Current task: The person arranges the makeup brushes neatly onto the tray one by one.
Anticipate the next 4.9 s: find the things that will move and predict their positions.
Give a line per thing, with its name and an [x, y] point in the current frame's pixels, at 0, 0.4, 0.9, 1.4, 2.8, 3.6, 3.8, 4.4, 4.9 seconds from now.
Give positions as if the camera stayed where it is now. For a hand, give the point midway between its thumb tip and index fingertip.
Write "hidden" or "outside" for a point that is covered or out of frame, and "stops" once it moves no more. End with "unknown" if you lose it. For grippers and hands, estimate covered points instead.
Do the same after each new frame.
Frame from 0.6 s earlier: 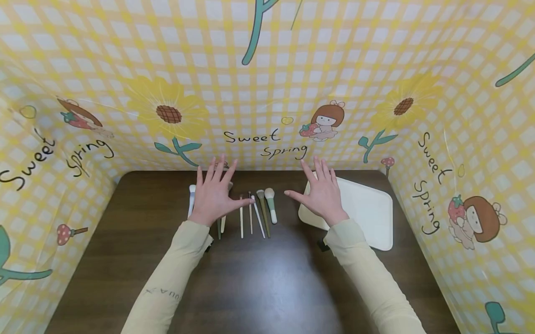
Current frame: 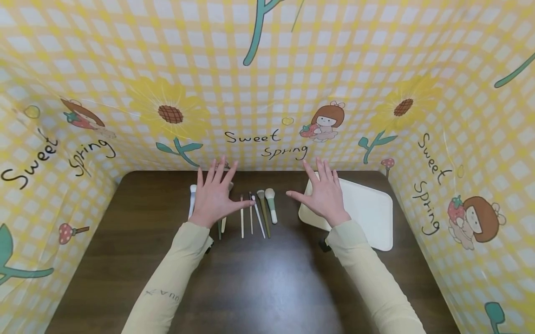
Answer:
right hand: [287, 176] [285, 178] [286, 179] [293, 179] [339, 187] [368, 201] [371, 208] [381, 232] [383, 232]

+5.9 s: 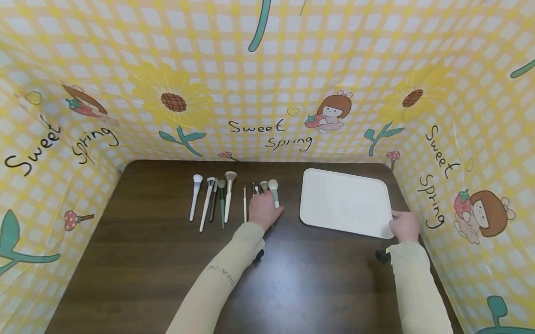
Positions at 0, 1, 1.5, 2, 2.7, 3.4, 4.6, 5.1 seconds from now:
white rectangular tray: [345, 202] [337, 198] [336, 197] stops
short mint-green makeup brush: [275, 195] [275, 195] [275, 195] [280, 193] [282, 187] [283, 183] [287, 188] [289, 190]
left hand: [268, 203] [267, 205] [267, 206] [269, 203] [272, 193] [273, 193] [277, 200] [280, 201]
right hand: [383, 218] [373, 200] [372, 199] [372, 200] [372, 200] [370, 199] [350, 206] [350, 205]

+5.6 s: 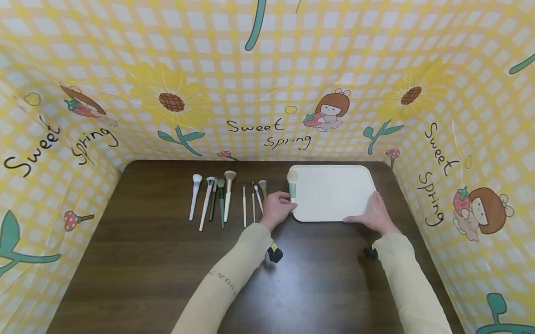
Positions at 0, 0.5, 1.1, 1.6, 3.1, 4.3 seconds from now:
left hand: [285, 200] [291, 201] [290, 192] [289, 194] [291, 200] [293, 182]

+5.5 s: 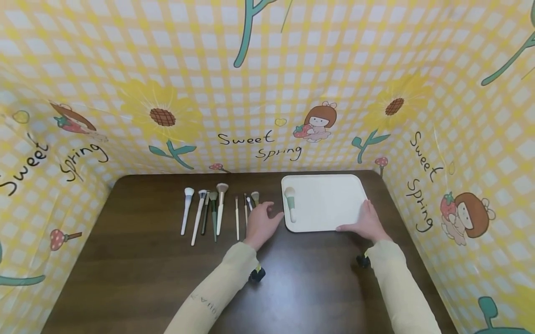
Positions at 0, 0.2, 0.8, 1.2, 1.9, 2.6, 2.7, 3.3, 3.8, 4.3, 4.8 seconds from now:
olive-handled makeup brush: [256, 199] [256, 199] [256, 199] [256, 199] [263, 214] [265, 208] [265, 207] [267, 204] [268, 200] [271, 197] [269, 192]
left hand: [269, 207] [264, 211] [255, 213] [252, 212] [252, 211] [257, 210] [258, 210] [259, 209] [257, 203] [260, 200] [261, 194]

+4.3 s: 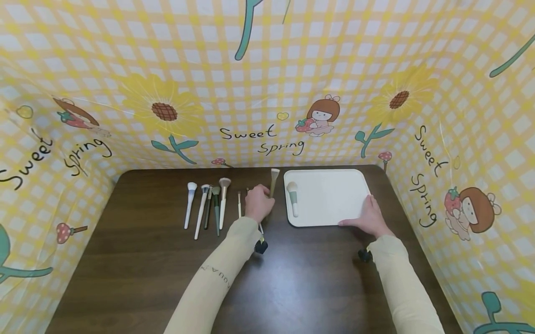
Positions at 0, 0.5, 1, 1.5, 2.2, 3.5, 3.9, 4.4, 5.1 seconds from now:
olive-handled makeup brush: [272, 192] [270, 187] [271, 187] [274, 185] [283, 187] [298, 192] [302, 194] [306, 192] [307, 193]
left hand: [262, 195] [263, 189] [263, 191] [265, 192] [274, 193] [289, 200] [292, 200] [297, 200] [300, 204]

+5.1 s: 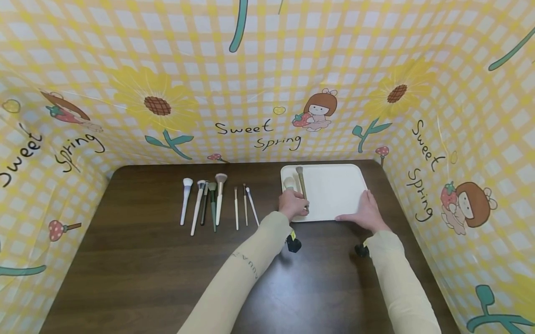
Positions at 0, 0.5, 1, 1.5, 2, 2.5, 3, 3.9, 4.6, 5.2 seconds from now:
left hand: [297, 200] [295, 200] [288, 204] [288, 204] [288, 205] [292, 200] [291, 186] [274, 186] [255, 198] [246, 206]

